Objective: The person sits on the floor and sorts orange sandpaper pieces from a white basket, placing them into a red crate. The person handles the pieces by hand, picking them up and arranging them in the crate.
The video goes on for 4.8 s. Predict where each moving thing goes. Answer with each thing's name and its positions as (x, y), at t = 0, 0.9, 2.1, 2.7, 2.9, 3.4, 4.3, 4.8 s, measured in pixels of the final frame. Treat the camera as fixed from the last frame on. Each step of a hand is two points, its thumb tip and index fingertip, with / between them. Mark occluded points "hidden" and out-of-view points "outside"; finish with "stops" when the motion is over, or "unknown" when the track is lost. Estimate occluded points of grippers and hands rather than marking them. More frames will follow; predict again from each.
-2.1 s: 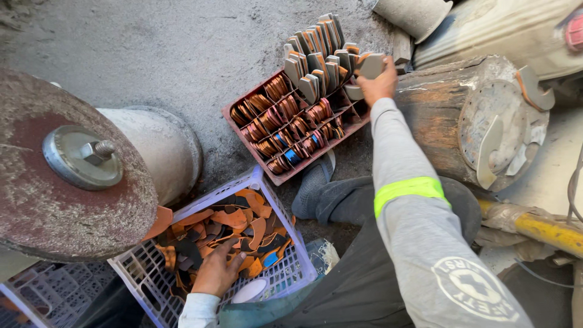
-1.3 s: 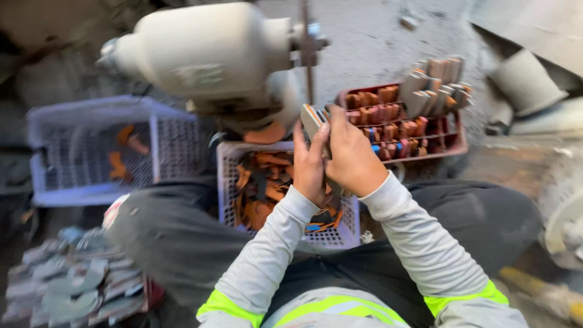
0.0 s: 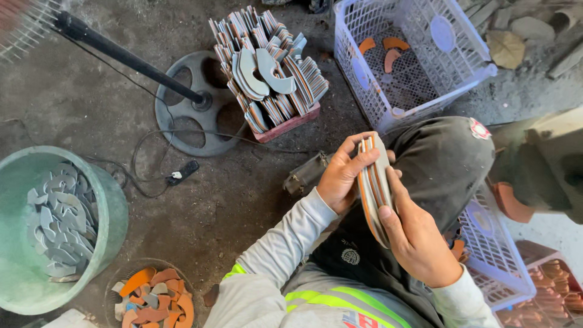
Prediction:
stack of gray curved sandpaper pieces: (375, 189) (330, 113) (310, 75) (312, 73) (314, 72) hidden hidden hidden
left hand: (372, 152)/(373, 129) (323, 90)/(320, 78) (312, 65)/(320, 70) (305, 82)/(319, 67) (308, 79)/(324, 65) (371, 56)/(379, 34) (444, 208)/(446, 201) (456, 229)/(458, 201)
right hand: (383, 208)/(392, 167) (331, 131)/(332, 91) (367, 86)/(402, 46) (381, 95)/(410, 58) (381, 94)/(412, 55) (413, 100)/(424, 77) (500, 298)/(502, 293) (513, 303)/(516, 297)

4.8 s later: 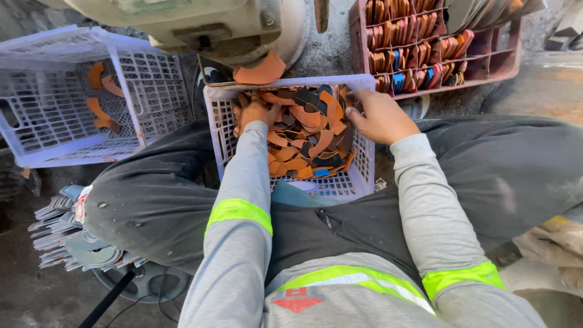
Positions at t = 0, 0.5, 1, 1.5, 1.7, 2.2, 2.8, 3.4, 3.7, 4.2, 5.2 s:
left hand: (283, 105)/(257, 86) (283, 113)/(260, 89) (291, 127)/(273, 95) (293, 139)/(283, 129) (284, 119)/(266, 118) (310, 104)/(289, 108) (278, 118)/(254, 105) (304, 123)/(288, 110) (331, 129)/(322, 121) (288, 104)/(286, 99) (298, 131)/(301, 105)
right hand: (349, 111)/(351, 96) (353, 103)/(357, 92) (350, 105)/(353, 90) (349, 110)/(351, 96) (344, 110)/(347, 95) (316, 119)/(333, 105) (325, 111)/(324, 101) (335, 98)/(332, 92) (337, 94)/(336, 89) (335, 99)/(334, 92) (326, 111)/(326, 104)

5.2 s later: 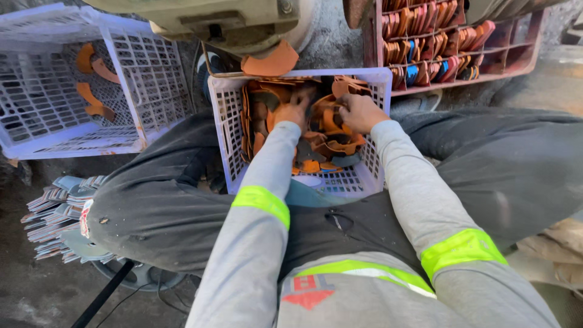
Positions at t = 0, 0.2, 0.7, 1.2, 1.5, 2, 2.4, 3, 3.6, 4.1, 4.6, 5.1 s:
bunch of orange and black curved sandpaper pieces: hidden hidden hidden hidden hidden hidden hidden hidden hidden hidden (308, 107) (281, 119)
left hand: (306, 123)/(309, 96) (294, 157)/(292, 141) (272, 121)/(269, 113) (294, 114)/(282, 79) (306, 159)/(319, 137) (290, 159)/(302, 155) (266, 119)/(265, 113) (288, 122)/(286, 116) (311, 116)/(309, 116) (286, 118)/(285, 105) (316, 140)/(314, 119) (282, 133)/(278, 118)
right hand: (338, 104)/(337, 96) (335, 104)/(335, 94) (331, 106)/(331, 98) (331, 111)/(331, 101) (333, 101)/(332, 90) (334, 102)/(334, 93) (334, 105)/(333, 96) (328, 138)/(321, 132) (332, 118)/(339, 116) (340, 123)/(337, 118) (323, 114)/(322, 109) (318, 141)/(315, 133)

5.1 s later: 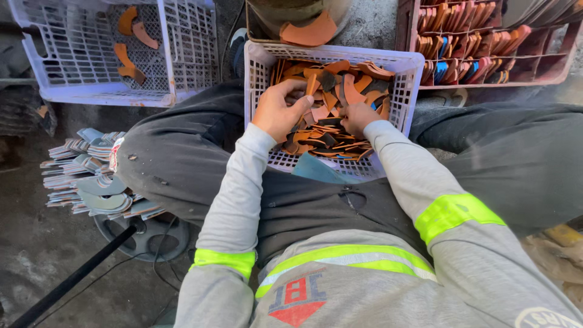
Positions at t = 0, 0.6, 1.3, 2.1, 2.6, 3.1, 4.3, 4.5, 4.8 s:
bunch of orange and black curved sandpaper pieces: (312, 87) (309, 80) (338, 101) (331, 79) (338, 81) (329, 81) (306, 82) (304, 84) (297, 84)
left hand: (310, 99)/(307, 86) (305, 91)/(299, 81) (336, 106)/(338, 89) (327, 83)/(331, 70) (306, 58)/(318, 57) (321, 71)/(324, 51) (298, 63)/(307, 41) (297, 67)/(305, 46) (303, 75)/(306, 56)
right hand: (340, 123)/(337, 116) (324, 118)/(326, 112) (357, 107)/(364, 96) (335, 107)/(342, 83) (351, 96)/(341, 83) (332, 110)/(335, 85) (344, 94)/(354, 76) (340, 96)/(352, 77) (339, 84)/(344, 79)

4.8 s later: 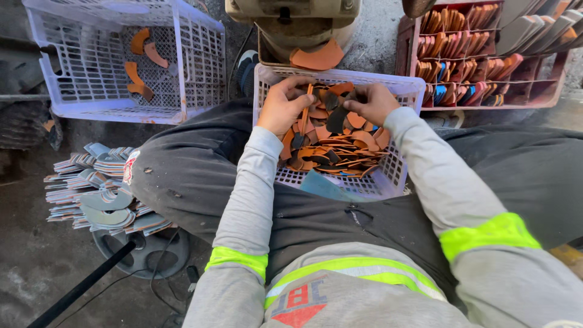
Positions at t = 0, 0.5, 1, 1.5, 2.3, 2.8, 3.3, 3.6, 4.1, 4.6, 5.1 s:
bunch of orange and black curved sandpaper pieces: (306, 107) (344, 129) (341, 109) (335, 101) (350, 98) (308, 104) (264, 90) (258, 87) (265, 91) (266, 92) (267, 98)
left hand: (312, 98)/(316, 81) (343, 113)/(350, 98) (334, 98)/(335, 82) (326, 89)/(328, 70) (328, 95)/(328, 82) (316, 84)/(317, 71) (258, 68)/(263, 55) (258, 65)/(265, 52) (261, 66)/(269, 54) stops
right hand: (345, 106)/(349, 102) (354, 120)/(356, 106) (349, 119)/(352, 92) (339, 128)/(343, 94) (361, 112)/(352, 89) (325, 117)/(322, 93) (294, 127)/(300, 102) (302, 124)/(310, 104) (287, 124)/(287, 105) (307, 138)/(296, 124) (292, 138)/(292, 112)

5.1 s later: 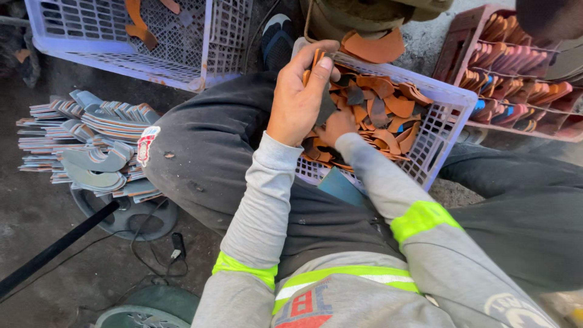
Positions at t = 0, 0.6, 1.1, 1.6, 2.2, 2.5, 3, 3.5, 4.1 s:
bunch of orange and black curved sandpaper pieces: (321, 91) (370, 107) (441, 133) (403, 109) (395, 107) (376, 106) (414, 101) (400, 103) (413, 106)
left hand: (329, 57)/(338, 44) (370, 123)/(366, 108) (394, 125)/(389, 123) (408, 105)/(403, 104) (405, 88)/(397, 85) (381, 68)/(395, 86) (392, 87)/(394, 77) (402, 92)/(399, 69) (410, 92)/(403, 76)
right hand: (314, 128)/(320, 98) (382, 141)/(385, 135) (461, 116)/(431, 117) (403, 128)/(422, 98) (401, 138)/(419, 105) (412, 128)/(421, 103) (432, 130)/(429, 103) (404, 135)/(414, 108) (408, 130)/(417, 108)

